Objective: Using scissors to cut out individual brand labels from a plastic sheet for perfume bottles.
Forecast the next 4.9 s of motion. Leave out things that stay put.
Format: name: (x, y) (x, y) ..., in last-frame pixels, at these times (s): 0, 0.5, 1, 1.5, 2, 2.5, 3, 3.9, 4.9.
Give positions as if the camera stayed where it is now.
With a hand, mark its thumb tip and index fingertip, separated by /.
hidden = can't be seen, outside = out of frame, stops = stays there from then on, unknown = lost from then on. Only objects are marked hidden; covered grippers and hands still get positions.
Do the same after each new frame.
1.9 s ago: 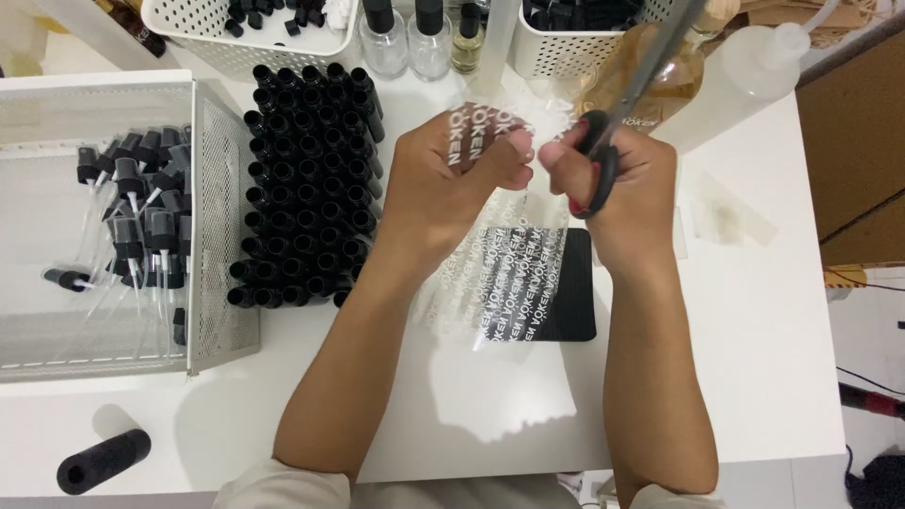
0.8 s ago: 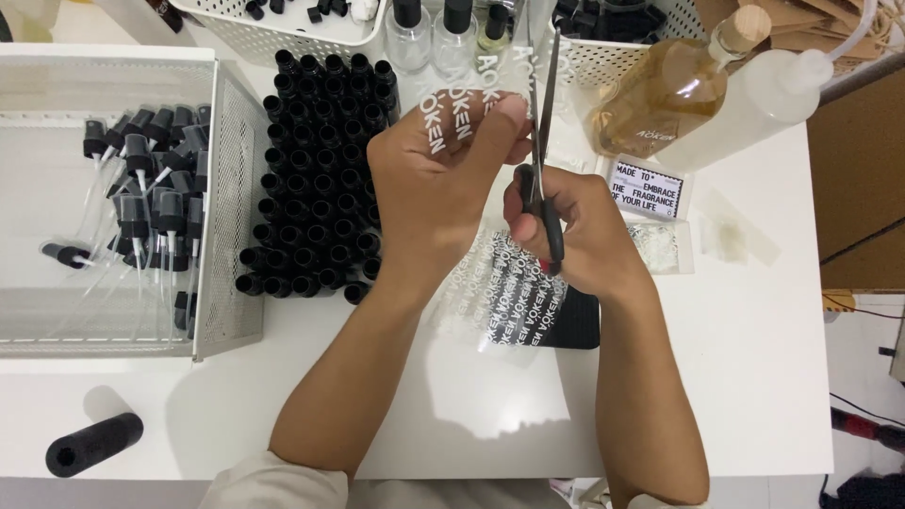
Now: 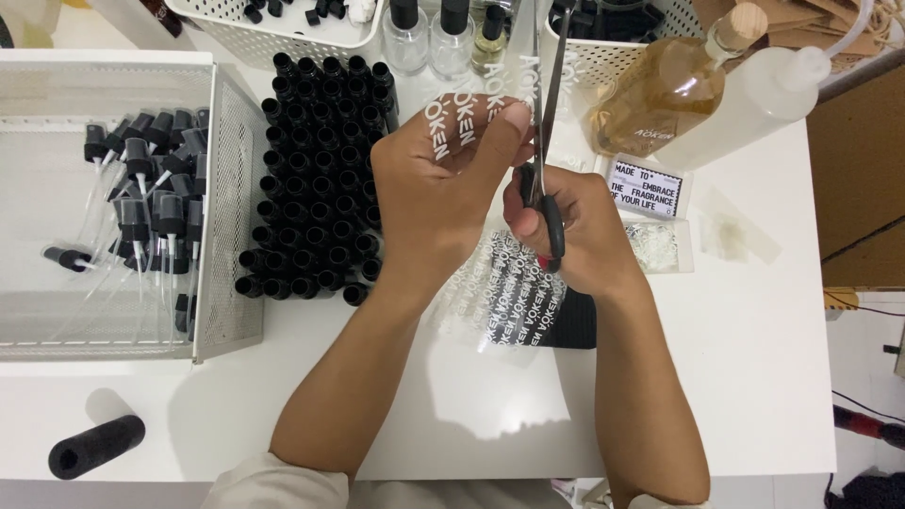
black-handled scissors: (540, 153) (536, 149) (549, 158) (552, 159) (558, 161) (563, 162) (556, 155) (562, 169) (561, 165)
clear AOKEN label strip: (489, 99) (484, 102) (499, 116) (502, 116) (512, 121) (516, 122) (504, 115) (507, 141) (508, 140)
left hand: (517, 111)/(516, 136) (510, 107)/(511, 134) (528, 121)/(518, 156) (531, 123)/(517, 160) (537, 132)/(528, 164) (541, 135)/(534, 168) (530, 116)/(517, 133) (539, 127)/(536, 132) (541, 126)/(538, 128)
right hand: (521, 216)/(523, 229) (500, 209)/(520, 232) (537, 224)/(527, 225) (539, 222)/(529, 226) (546, 225)/(540, 226) (549, 223)/(543, 227) (545, 221)/(538, 229) (551, 236)/(536, 229) (553, 229)/(539, 232)

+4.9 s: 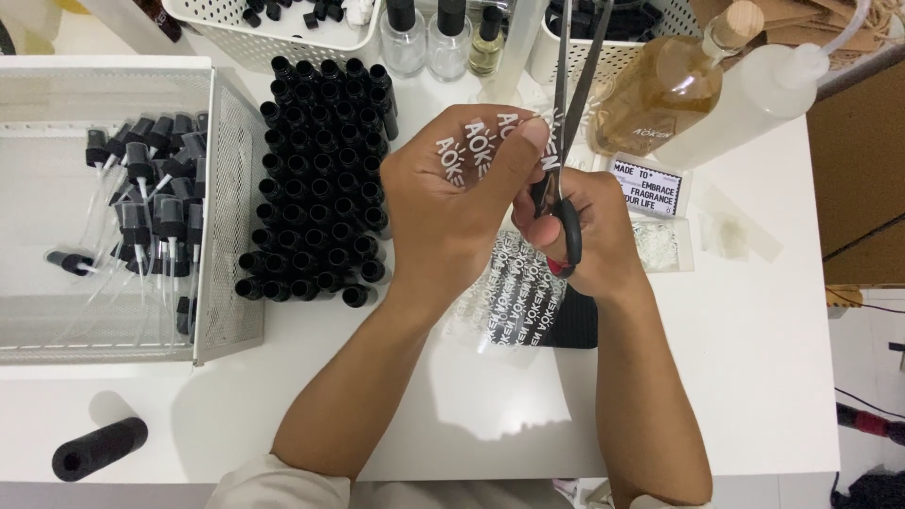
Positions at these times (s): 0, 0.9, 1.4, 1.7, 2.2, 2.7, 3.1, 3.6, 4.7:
black-handled scissors: (556, 165) (554, 168) (556, 167) (555, 167) (554, 157) (554, 172) (554, 168) (560, 161) (721, 192)
single clear AOKEN label: hidden hidden hidden hidden hidden hidden hidden (577, 137) (690, 239)
left hand: (535, 127)/(532, 129) (524, 125)/(520, 137) (524, 130)/(519, 134) (523, 132)/(517, 136) (531, 120)/(523, 127) (528, 135)/(496, 154) (529, 125)/(500, 147) (544, 130)/(518, 150) (526, 128)/(539, 132)
right hand: (547, 230)/(535, 232) (552, 236)/(559, 244) (552, 236)/(560, 247) (551, 236)/(560, 249) (519, 212)/(552, 239) (565, 245)/(555, 253) (564, 237)/(548, 249) (571, 243)/(542, 248) (708, 232)/(692, 234)

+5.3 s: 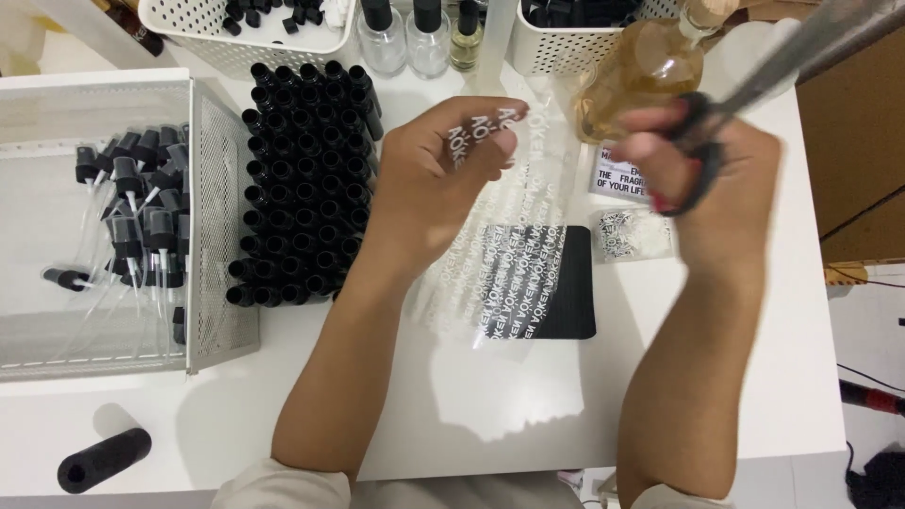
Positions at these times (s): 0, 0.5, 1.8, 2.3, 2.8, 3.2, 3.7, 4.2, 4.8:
black-handled scissors: (717, 119) (668, 106) (509, 155) (507, 152) (505, 150) (525, 161) (523, 158) (512, 159) (527, 170)
clear AOKEN label strip: (485, 130) (510, 125) (457, 95) (461, 94) (454, 94) (481, 115) (478, 113) (461, 116) (479, 139)
left hand: (511, 131)/(522, 110) (527, 138)/(520, 150) (475, 103)/(470, 138) (475, 105)/(474, 132) (468, 104)/(460, 143) (503, 122)/(496, 164) (496, 123)/(491, 150) (481, 111)/(480, 102) (503, 123)/(504, 137)
right hand: (629, 133)/(631, 121) (576, 139)/(576, 151) (487, 219)/(497, 234) (491, 221)/(501, 235) (475, 217)/(501, 236) (519, 226)/(511, 229) (512, 222)/(513, 228) (500, 227)/(514, 234) (529, 239)/(502, 218)

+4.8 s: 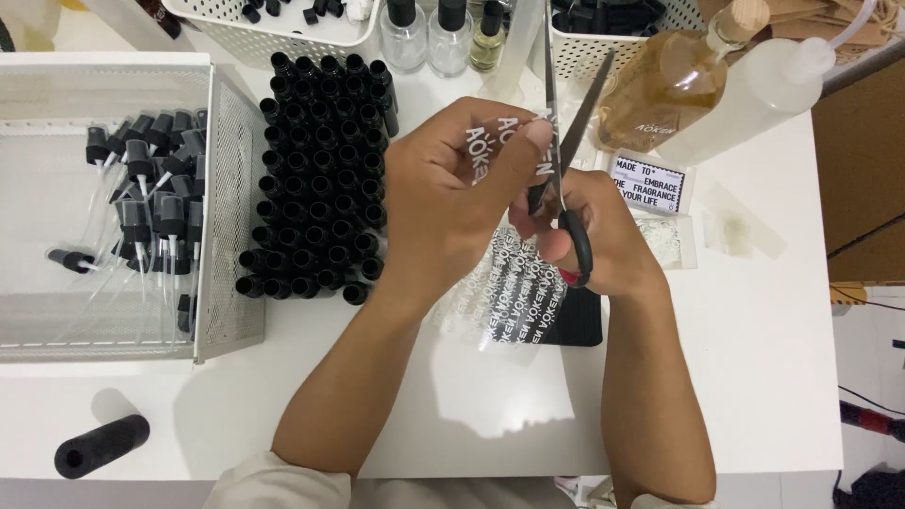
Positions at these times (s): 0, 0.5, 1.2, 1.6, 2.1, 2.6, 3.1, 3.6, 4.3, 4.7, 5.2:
left hand: (542, 127)/(540, 141) (542, 130)/(540, 137) (546, 128)/(540, 136) (543, 129)/(538, 138) (540, 127)/(537, 131) (528, 124)/(528, 134) (529, 126)/(521, 142) (536, 154)/(529, 168) (539, 143)/(535, 157) (547, 133)/(536, 140) (544, 140)/(518, 162)
right hand: (559, 245)/(524, 221) (561, 247)/(540, 231) (556, 240)/(541, 237) (551, 238)/(537, 235) (555, 236)/(541, 236) (554, 236)/(551, 241) (559, 240)/(557, 245) (580, 263)/(558, 256) (572, 252)/(557, 248) (570, 243)/(555, 244) (568, 246)/(549, 253)

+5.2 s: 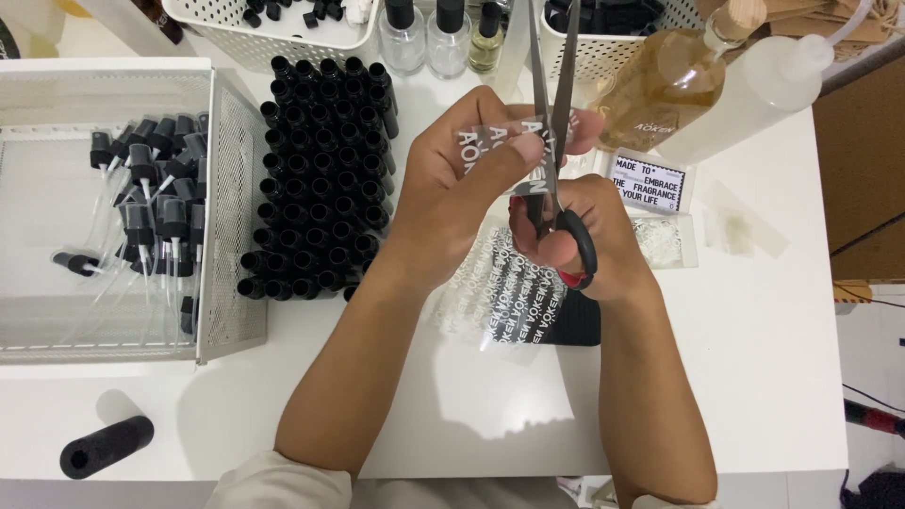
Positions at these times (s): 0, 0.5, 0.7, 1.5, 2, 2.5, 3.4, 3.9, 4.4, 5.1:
black-handled scissors: (550, 175) (549, 173) (560, 164) (703, 122) (695, 173) (710, 160) (590, 137) (520, 159) stops
clear AOKEN label strip: (512, 144) (501, 142) (499, 139) (536, 162) (521, 152) (507, 126) (502, 69) (494, 65) (514, 76) (502, 73)
single clear AOKEN label: hidden (566, 135) (540, 131) (579, 157) (661, 216) hidden hidden hidden hidden hidden
left hand: (537, 140)/(511, 162) (534, 132)/(531, 132) (531, 136)/(520, 141) (572, 166)/(569, 161) (561, 148)/(565, 146) (519, 137)/(534, 106) (500, 95)/(498, 111) (491, 93)/(490, 104) (507, 104)/(505, 120) (500, 101)/(495, 124)
right hand: (562, 245)/(546, 253) (558, 244)/(544, 251) (563, 240)/(555, 249) (600, 158)/(598, 167) (667, 214)/(668, 200) (661, 189)/(670, 183) (556, 183)/(541, 194) (501, 215)/(506, 233) (510, 212)/(515, 229) (498, 212)/(512, 229)

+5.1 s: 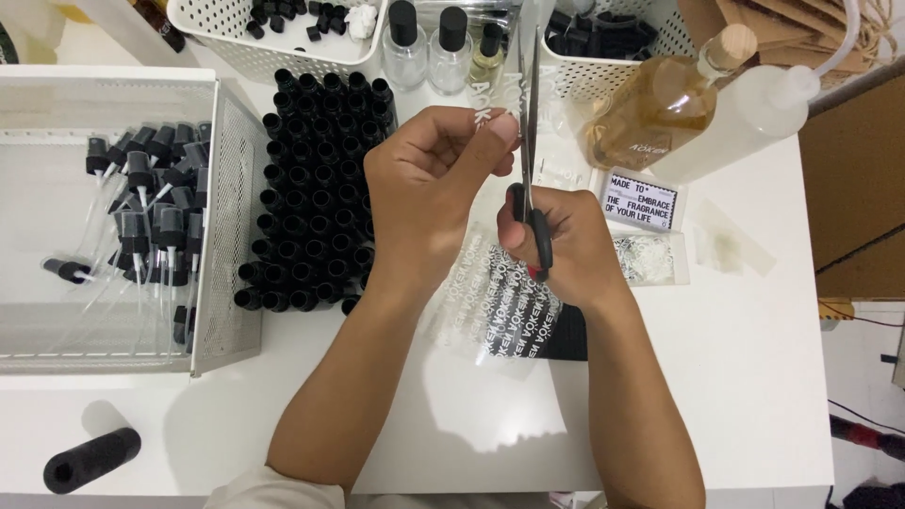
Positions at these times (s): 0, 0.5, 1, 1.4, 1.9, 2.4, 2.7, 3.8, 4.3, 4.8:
black-handled scissors: (527, 177) (520, 180) (530, 178) (541, 187) (540, 185) (535, 188) (546, 196) (554, 192) stops
clear AOKEN label strip: (509, 96) (492, 101) (506, 128) (519, 139) (517, 138) (505, 135) (522, 149) stops
left hand: (507, 122)/(501, 144) (494, 114)/(490, 109) (513, 133)/(512, 133) (524, 141)/(523, 139) (522, 143)/(521, 140) (513, 133)/(512, 135) (530, 145)/(527, 150) stops
right hand: (502, 229)/(513, 244) (488, 227)/(511, 247) (520, 235)/(516, 245) (536, 246)/(524, 250) (532, 248)/(528, 256) (523, 253)/(527, 256) (547, 257)/(521, 256) (548, 257)/(531, 252) (545, 250)/(533, 255) (548, 250)/(540, 258)

